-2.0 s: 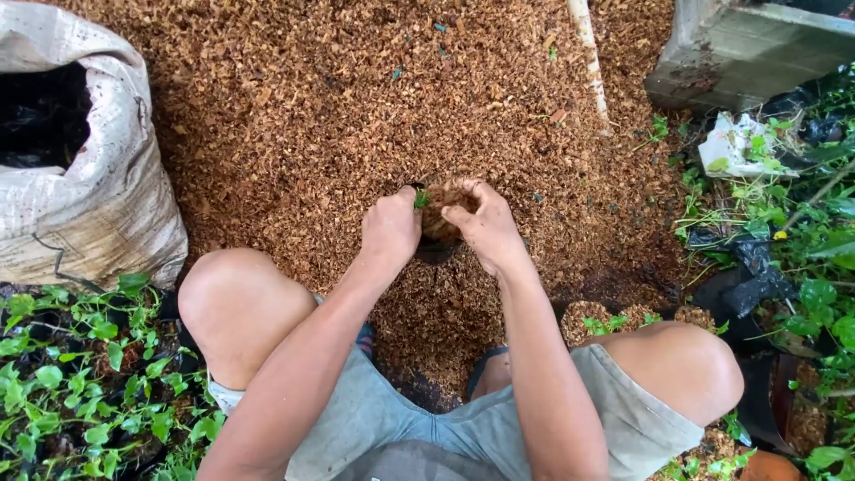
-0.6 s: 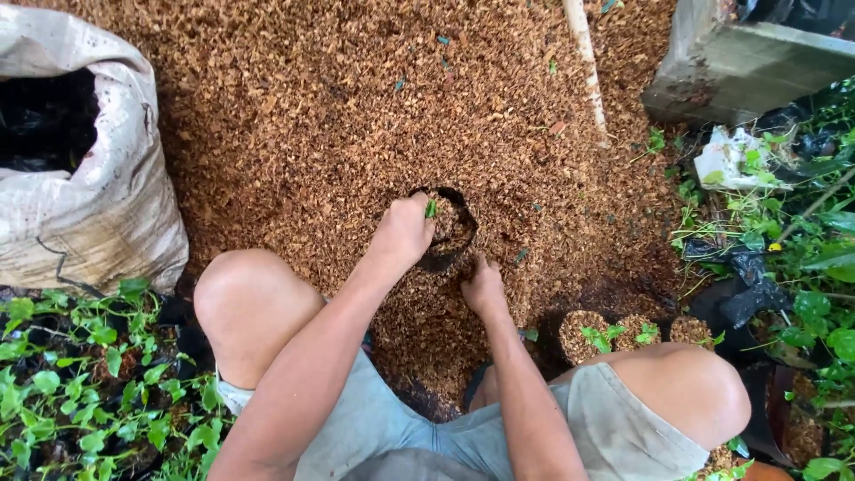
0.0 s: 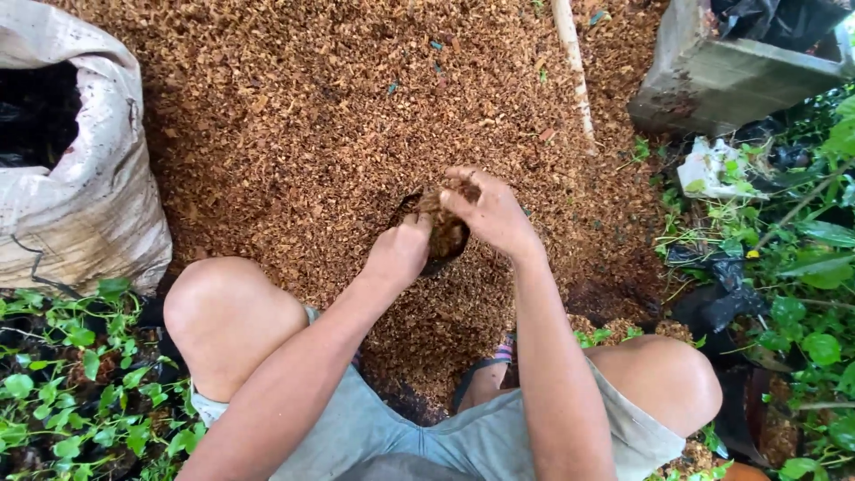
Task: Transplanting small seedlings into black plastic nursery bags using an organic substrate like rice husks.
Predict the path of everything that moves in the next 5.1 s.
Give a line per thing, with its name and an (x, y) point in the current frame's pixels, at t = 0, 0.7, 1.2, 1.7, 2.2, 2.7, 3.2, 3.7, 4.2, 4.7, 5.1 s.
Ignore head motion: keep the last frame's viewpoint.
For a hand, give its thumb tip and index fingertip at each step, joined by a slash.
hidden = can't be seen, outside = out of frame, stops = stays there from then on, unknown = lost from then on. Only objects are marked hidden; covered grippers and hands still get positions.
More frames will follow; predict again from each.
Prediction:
left hand: (419, 242)/(423, 222) (422, 221)/(424, 207) (419, 216)/(421, 205) (422, 215)/(422, 206) (413, 224)/(424, 200) (401, 198)/(397, 206) (396, 213)/(396, 216) (427, 252)/(431, 221) (430, 233)/(431, 217) (412, 231)/(422, 206) (421, 237)/(433, 220)
right hand: (442, 196)/(448, 176) (492, 186)/(459, 189) (438, 278)/(434, 256) (443, 263)/(448, 254) (482, 253)/(485, 236) (434, 275)/(447, 250) (477, 253)/(471, 222) (482, 256)/(512, 245) (483, 253)/(490, 241) (440, 248)/(446, 232) (461, 227)/(446, 207)

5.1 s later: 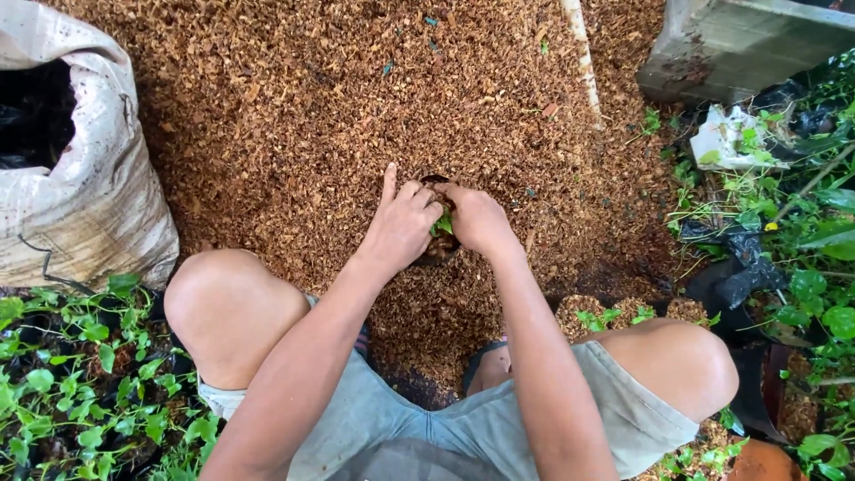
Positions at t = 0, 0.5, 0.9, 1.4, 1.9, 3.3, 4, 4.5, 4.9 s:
black plastic nursery bag with green seedling: (436, 222) (432, 218) (429, 218) (432, 221) (428, 221) (435, 226) (427, 238) (432, 240) (441, 239)
left hand: (420, 224)/(432, 207) (420, 206)/(421, 186) (416, 206)/(414, 187) (410, 214)/(418, 185) (403, 232)/(412, 190) (420, 256)/(423, 256) (406, 233)/(412, 215) (406, 234)/(397, 205) (411, 218)/(423, 205)
right hand: (461, 213)/(445, 192) (453, 254)/(441, 249) (449, 249)/(448, 246) (467, 206)/(452, 191) (464, 219)/(451, 196) (466, 252)/(456, 248) (452, 229)/(434, 213) (484, 175)/(477, 159) (442, 160)/(454, 150)

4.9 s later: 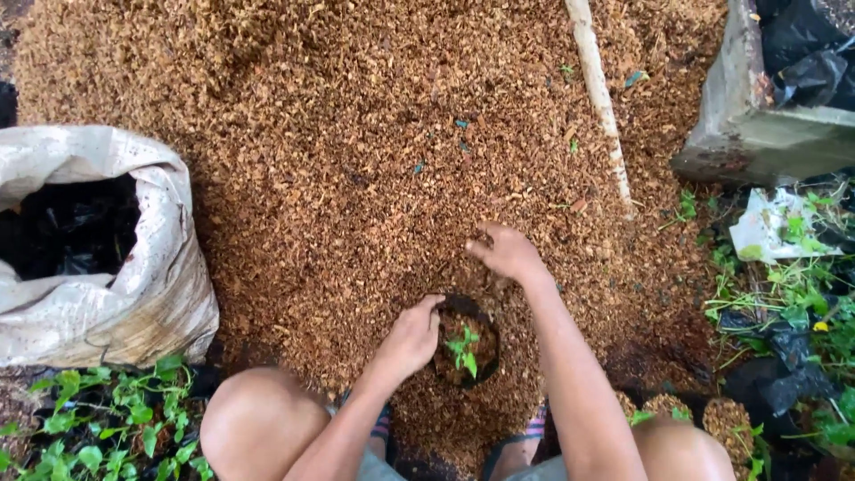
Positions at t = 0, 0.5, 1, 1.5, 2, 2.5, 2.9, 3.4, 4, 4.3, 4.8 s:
black plastic nursery bag with green seedling: (462, 341) (418, 280) (394, 261) (412, 264) (444, 263) (442, 257) (440, 259) (436, 259) stops
left hand: (433, 321)/(446, 302) (369, 291)/(377, 250) (346, 257)/(354, 236) (358, 261)/(378, 244) (407, 266)/(414, 254) (422, 269)/(414, 245) (431, 267)/(420, 251) (428, 261)/(425, 252) (422, 252)/(422, 246) stops
right hand: (467, 247)/(480, 231) (398, 139)/(412, 95) (385, 234)/(407, 229) (410, 314)/(438, 301) (461, 313)/(467, 299) (449, 297)/(470, 272) (477, 310)/(498, 286) (489, 298)/(496, 280) (459, 272)/(460, 257) (431, 300)/(437, 286) (433, 308)/(432, 289)

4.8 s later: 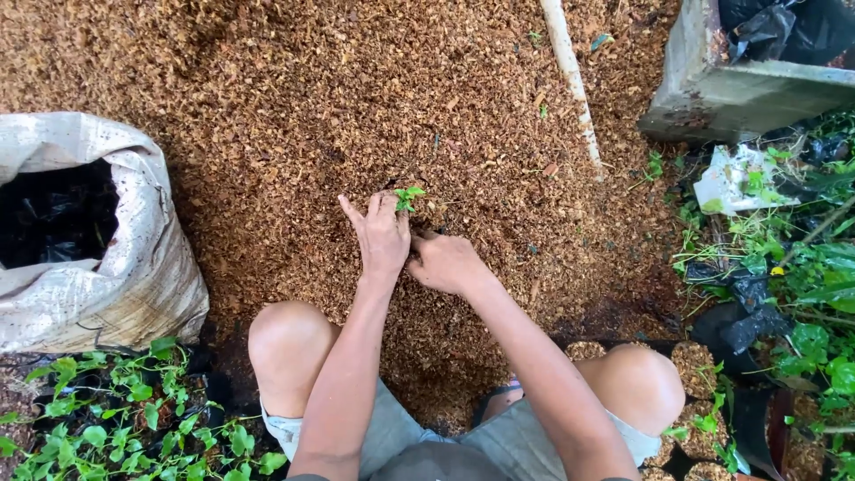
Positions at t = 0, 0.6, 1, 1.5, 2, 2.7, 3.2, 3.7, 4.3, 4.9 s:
left hand: (402, 206)/(400, 200) (404, 228)/(402, 221) (407, 224)/(404, 217) (397, 226)/(393, 211) (397, 228)/(393, 194) (390, 225)/(390, 213) (383, 227)/(383, 222) (400, 235)/(399, 233) (393, 231)/(396, 202) (391, 230)/(407, 198)
right hand: (418, 262)/(416, 246) (437, 226)/(425, 215) (441, 217)/(416, 205) (418, 223)/(414, 212) (431, 217)/(416, 192) (439, 220)/(435, 212) (444, 222)/(439, 216) (437, 234)/(445, 211) (444, 233)/(446, 227) (444, 215)/(431, 202)

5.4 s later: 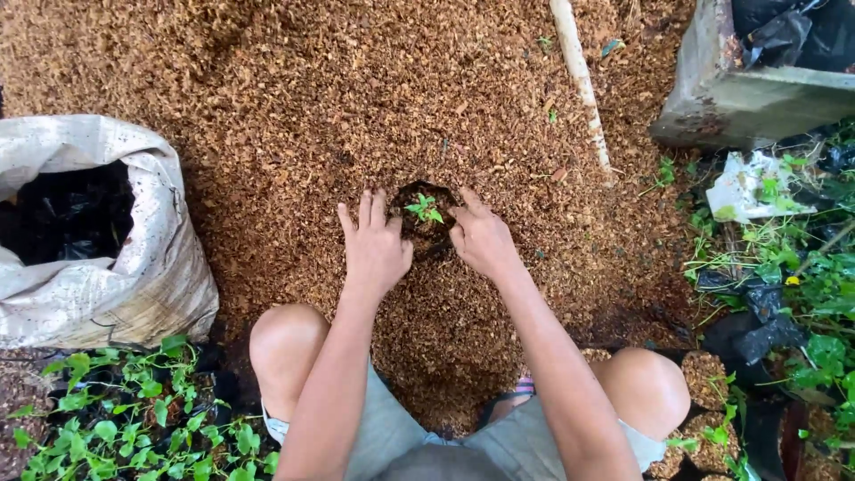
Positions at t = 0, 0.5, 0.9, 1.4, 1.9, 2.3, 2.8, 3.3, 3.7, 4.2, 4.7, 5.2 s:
left hand: (401, 243)/(396, 227) (427, 247)/(433, 239) (428, 254)/(433, 238) (433, 257)/(437, 243) (439, 255)/(443, 244) (423, 213)/(406, 200) (425, 220)/(408, 204) (429, 240)/(410, 212) (418, 238)/(392, 189) (409, 233)/(379, 200) (409, 231)/(383, 203) (415, 238)/(382, 214)
right hand: (459, 224)/(454, 210) (455, 250)/(454, 245) (457, 240)/(451, 231) (462, 217)/(456, 211) (463, 296)/(461, 279) (451, 218)/(458, 204) (442, 236)/(446, 226) (456, 226)/(458, 214) (468, 211)/(466, 205) (457, 219)/(452, 206) (454, 217)/(446, 198) (439, 241)/(443, 234)

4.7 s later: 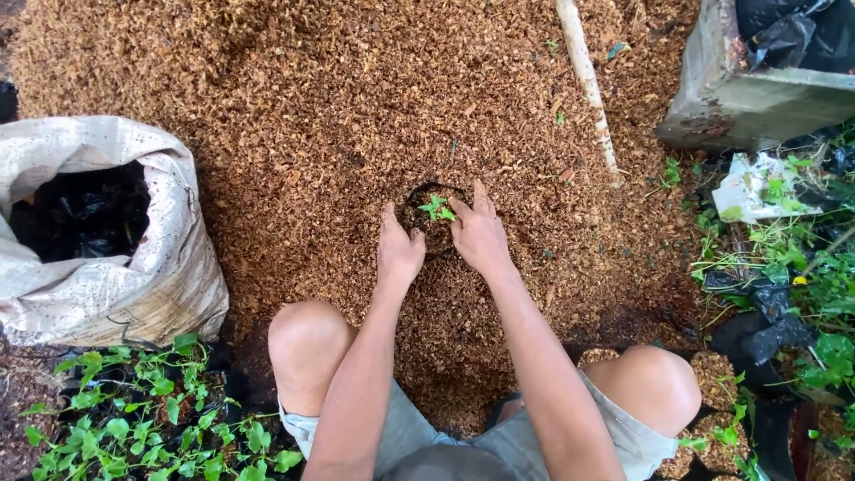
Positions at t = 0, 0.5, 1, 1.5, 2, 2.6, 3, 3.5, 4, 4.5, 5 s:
left hand: (415, 233)/(389, 206) (421, 239)/(388, 217) (417, 239)/(411, 246) (414, 230)/(404, 232) (415, 227)/(403, 198) (435, 216)/(419, 204) (430, 215)/(417, 204) (437, 218)/(421, 203) (438, 218)/(416, 201) (425, 241)/(406, 214) (407, 222)/(387, 210)
right hand: (458, 219)/(450, 200) (444, 242)/(448, 236) (453, 213)/(458, 217) (459, 215)/(465, 228) (473, 248)/(476, 239) (470, 254)/(475, 242) (452, 206)/(450, 187) (449, 211)/(438, 196) (448, 229)/(451, 218) (457, 215)/(452, 199) (481, 187)/(475, 179)

